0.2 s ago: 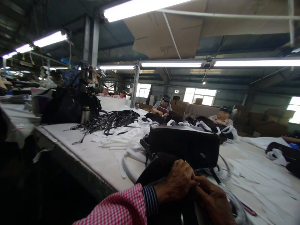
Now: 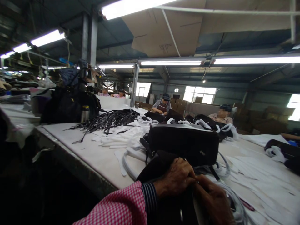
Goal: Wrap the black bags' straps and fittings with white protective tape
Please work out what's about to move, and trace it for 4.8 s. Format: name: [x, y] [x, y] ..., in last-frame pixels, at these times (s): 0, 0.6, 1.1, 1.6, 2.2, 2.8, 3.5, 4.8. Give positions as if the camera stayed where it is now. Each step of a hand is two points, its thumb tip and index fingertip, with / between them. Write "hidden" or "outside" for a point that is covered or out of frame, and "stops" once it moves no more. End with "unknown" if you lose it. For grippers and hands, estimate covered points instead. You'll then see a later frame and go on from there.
black handbag with white-wrapped handles: [171, 200] [170, 222] [172, 221] [170, 217] [177, 198] [177, 203] [176, 211] [177, 205]
left hand: [196, 181]/[193, 178] [191, 180]/[193, 181] [191, 183]/[194, 185] [188, 181]/[192, 185] [205, 175]/[198, 179] [201, 176]/[198, 170] [203, 176]/[200, 179] [201, 178]/[200, 182]
right hand: [193, 181]/[193, 184] [200, 193]/[194, 181] [202, 195]/[197, 183] [201, 196]/[196, 184] [206, 190]/[204, 188] [211, 184]/[208, 184] [204, 173]/[204, 177] [201, 173]/[202, 181]

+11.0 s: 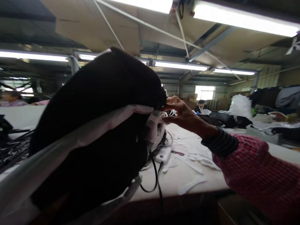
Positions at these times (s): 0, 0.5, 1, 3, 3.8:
black handbag with white-wrapped handles: [101, 134] [111, 100] [118, 81] hidden hidden
black shoulder strap with metal clasps: hidden hidden hidden [37, 146] [93, 110]

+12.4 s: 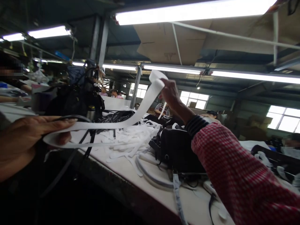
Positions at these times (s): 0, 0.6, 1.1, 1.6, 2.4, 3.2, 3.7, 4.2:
black shoulder strap with metal clasps: hidden [81, 206] [108, 212] outside hidden outside outside outside
long white protective tape strip: [134, 119] [130, 205] [141, 206] outside [135, 195] outside hidden outside
right hand: [156, 90]/[152, 90] outside outside outside unknown

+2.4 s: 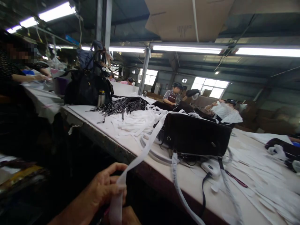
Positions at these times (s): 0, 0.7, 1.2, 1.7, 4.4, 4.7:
black shoulder strap with metal clasps: hidden outside outside outside [146, 110] [137, 137]
long white protective tape strip: [136, 161] outside outside outside [78, 176] [96, 176]
left hand: [128, 182]/[128, 168] outside outside/[33, 202] [83, 210]/[84, 212] [94, 156]/[94, 154] [107, 144]/[106, 143]

